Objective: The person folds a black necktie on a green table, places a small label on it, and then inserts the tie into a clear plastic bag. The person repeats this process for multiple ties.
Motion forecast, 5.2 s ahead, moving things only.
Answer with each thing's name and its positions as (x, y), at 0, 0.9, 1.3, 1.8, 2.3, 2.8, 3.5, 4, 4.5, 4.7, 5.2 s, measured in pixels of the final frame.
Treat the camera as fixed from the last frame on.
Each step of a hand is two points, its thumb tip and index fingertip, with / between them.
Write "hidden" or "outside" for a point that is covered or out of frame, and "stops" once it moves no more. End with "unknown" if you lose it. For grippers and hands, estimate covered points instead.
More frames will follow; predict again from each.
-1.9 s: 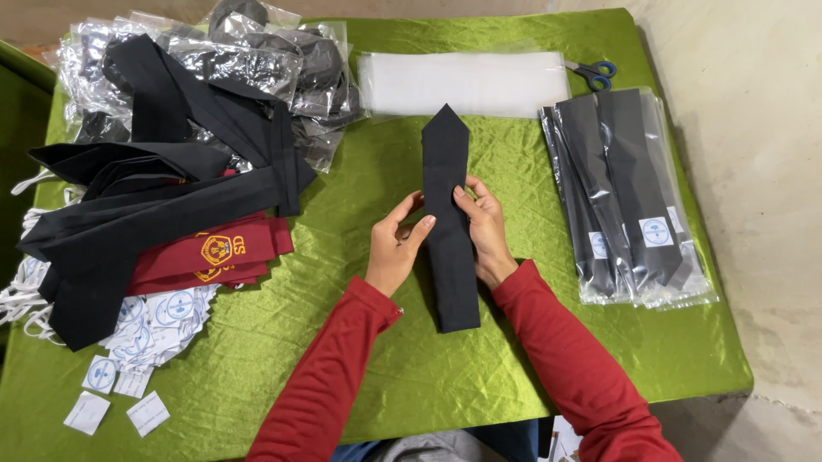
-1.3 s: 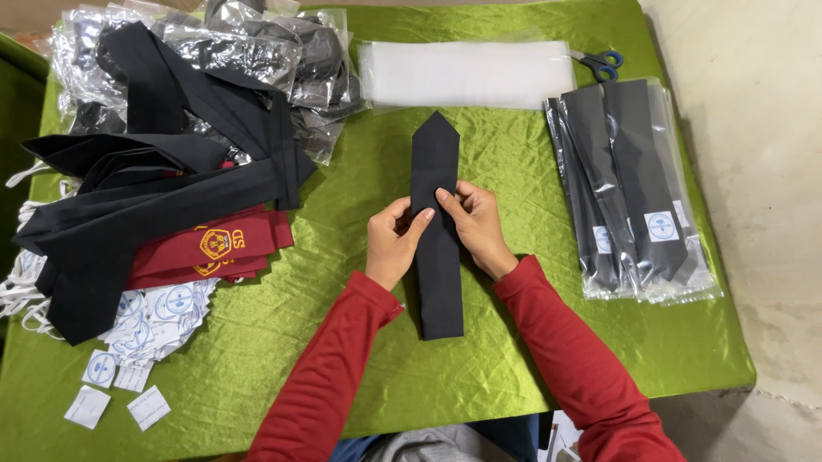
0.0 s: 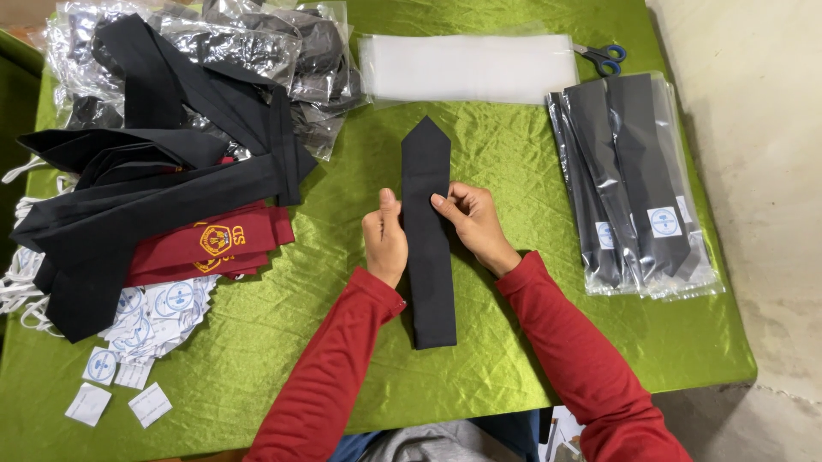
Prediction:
black necktie: (429, 236) (426, 234) (432, 243) (435, 250) (436, 256) (437, 264) (429, 256) (434, 256) (431, 255) (430, 254) (440, 247)
left hand: (385, 193)/(405, 236) (418, 198)/(410, 238) (423, 205)/(421, 235) (437, 210)/(425, 238) (436, 214)/(430, 236) (436, 220)/(426, 236) (409, 196)/(419, 214) (408, 196)/(418, 220) (414, 196)/(419, 210) (412, 195)/(419, 201) (452, 233)/(437, 193)
right hand: (431, 196)/(434, 210) (439, 194)/(438, 206) (456, 182)/(446, 197) (459, 178)/(449, 208) (440, 176)/(436, 198) (443, 171)/(438, 194) (443, 183)/(441, 205) (447, 179)/(447, 208) (442, 182)/(447, 212) (421, 195)/(428, 208) (443, 176)/(440, 188)

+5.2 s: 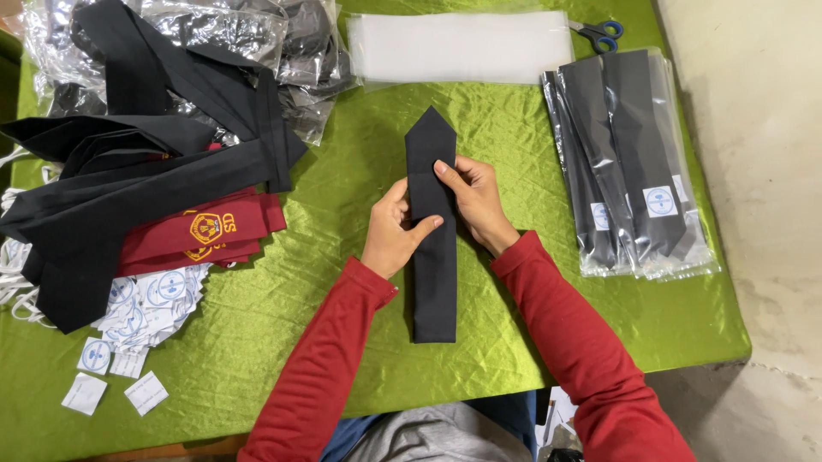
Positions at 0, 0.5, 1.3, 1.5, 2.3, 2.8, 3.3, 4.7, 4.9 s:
black necktie: (434, 231) (440, 235) (429, 235) (429, 235) (432, 256) (428, 268) (427, 256) (424, 264) (424, 266)
left hand: (445, 217)/(430, 176) (449, 361)/(445, 328) (423, 171)/(420, 151) (419, 176)/(414, 152) (434, 200)/(432, 171) (436, 212)/(441, 188) (429, 199)/(425, 173) (417, 192)/(415, 183) (414, 196)/(401, 182)
right hand: (437, 159)/(433, 172) (446, 162)/(477, 195) (432, 172)/(428, 157) (438, 170)/(434, 169) (444, 160)/(442, 172) (454, 143)/(438, 168) (438, 165)/(436, 173) (436, 170)/(435, 187) (433, 172)/(438, 185)

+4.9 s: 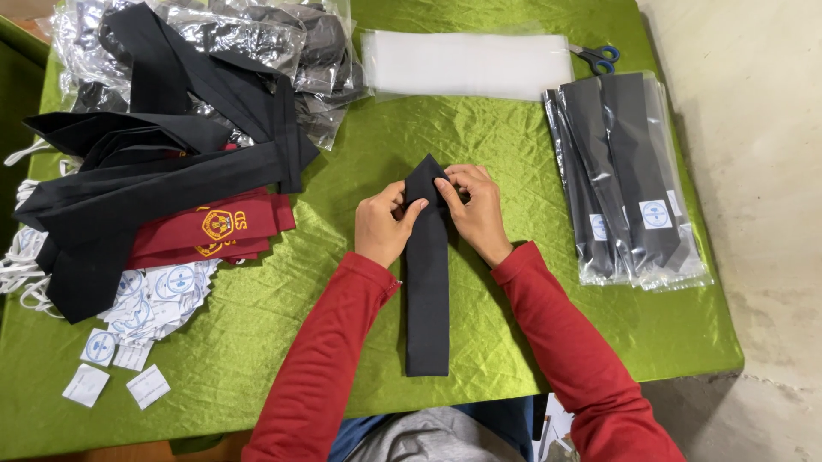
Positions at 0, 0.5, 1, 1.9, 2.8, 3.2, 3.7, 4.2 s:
small white label: (148, 386) (148, 386) (149, 385) (151, 375) (155, 368) (157, 362) (162, 347) hidden
left hand: (419, 201)/(407, 188) (272, 266)/(267, 258) (153, 377)/(135, 372) (163, 376)/(136, 365) (165, 373)/(134, 359) (160, 350)/(118, 347) (142, 339)/(134, 349) (160, 315)/(133, 316)
right hand: (438, 178)/(443, 191) (490, 157)/(482, 152) (513, 152)/(501, 157) (411, 235)/(421, 182) (479, 173)/(474, 168) (478, 175)/(473, 172) (472, 181)/(470, 176) (471, 182)/(470, 177)

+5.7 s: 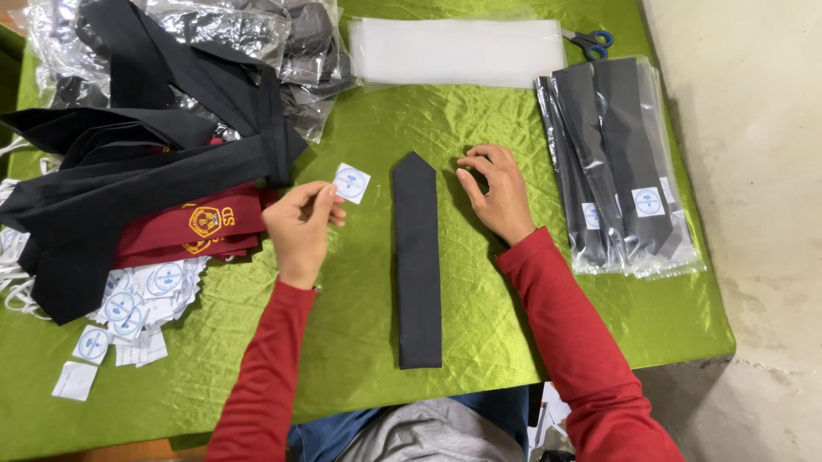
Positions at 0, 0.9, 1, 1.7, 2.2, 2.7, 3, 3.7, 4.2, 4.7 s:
small white label with blue logo: (351, 182) (426, 193) (424, 193) (424, 193) (418, 199) stops
left hand: (331, 188)/(334, 188) (412, 191)/(411, 199) (410, 190)/(408, 197) (411, 194)/(413, 196) (403, 189)/(401, 175) (406, 193)/(405, 169) (400, 189)/(400, 179) (402, 195)/(401, 184) (345, 175)/(353, 168) (349, 176)/(357, 171)
right hand: (459, 170)/(460, 164) (428, 188)/(427, 189) (424, 190)/(426, 195) (430, 185)/(430, 190) (423, 204)/(437, 218) (420, 207)/(444, 221) (423, 205)/(435, 198) (427, 195)/(423, 186) (472, 101)/(473, 81) (458, 93)/(465, 94)

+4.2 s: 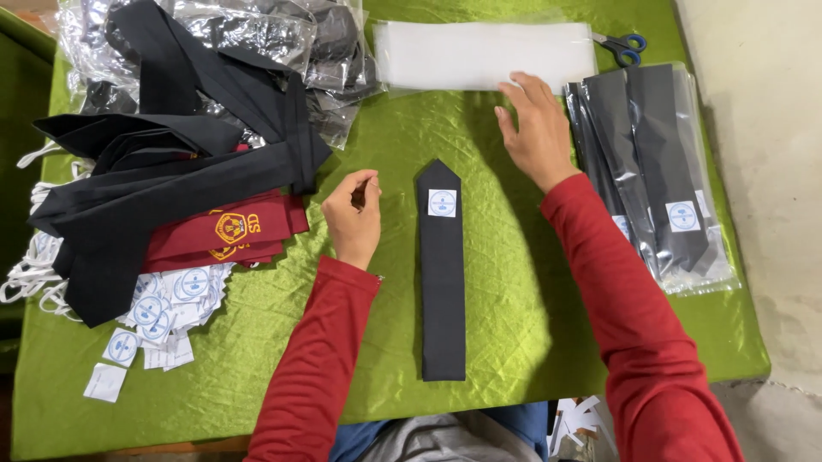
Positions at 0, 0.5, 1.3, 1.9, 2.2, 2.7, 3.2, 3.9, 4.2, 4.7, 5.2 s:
black necktie: (442, 271) (442, 271) (442, 271) (442, 271) (442, 271) (442, 271) (442, 271) (437, 276) (434, 280) (434, 284) (438, 288)
clear plastic bag: hidden (480, 60) (444, 95) (408, 96) (410, 90) (414, 83) (416, 85) (413, 84) (428, 93) (455, 110) (449, 114)
left hand: (370, 182)/(378, 175) (374, 183)/(382, 178) (396, 133)/(402, 119) (402, 142)/(388, 122) (408, 144)/(394, 124) (428, 156)/(390, 121) (399, 156)/(390, 129) (399, 150)/(388, 129) (407, 154)/(396, 131) (398, 159)/(391, 135) (404, 156)/(395, 138)
right hand: (501, 108)/(502, 87) (485, 98)/(491, 99) (470, 48)/(464, 44) (451, 134)/(454, 106) (441, 165)/(447, 153) (451, 150)/(455, 156) (449, 167)/(462, 163) (433, 192)/(454, 157) (431, 189)/(468, 146) (428, 196)/(455, 153) (427, 202)/(451, 157)

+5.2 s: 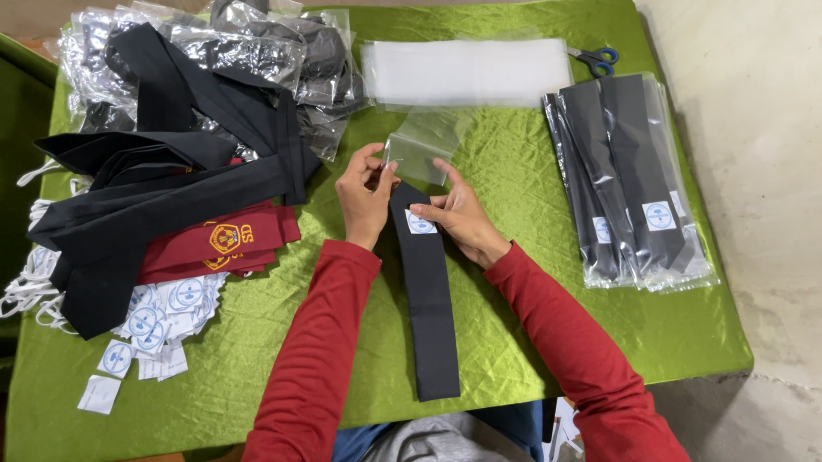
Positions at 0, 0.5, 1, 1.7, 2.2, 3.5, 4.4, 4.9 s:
black necktie: (428, 291) (430, 275) (432, 263) (430, 269) stops
small white label with blue logo: (420, 221) (428, 207) (434, 196) (430, 196) (434, 198) (424, 208) (412, 202) (418, 198)
clear plastic bag: (433, 124) (433, 122) (419, 109) (413, 116) (414, 114) (408, 120) (406, 119) (414, 119)
left hand: (392, 165)/(383, 148) (394, 170)/(389, 152) (400, 181)/(401, 156) (404, 201)/(395, 168) (412, 216)/(386, 166) (410, 214)/(399, 174) (405, 202)/(397, 175) (407, 203)/(402, 179)
right hand: (415, 208)/(437, 166) (426, 192)/(454, 153) (431, 182)/(457, 149) (424, 183)/(446, 180) (437, 176)/(435, 189) (434, 189)/(440, 218) (421, 214)/(421, 205) (413, 210)/(422, 209)

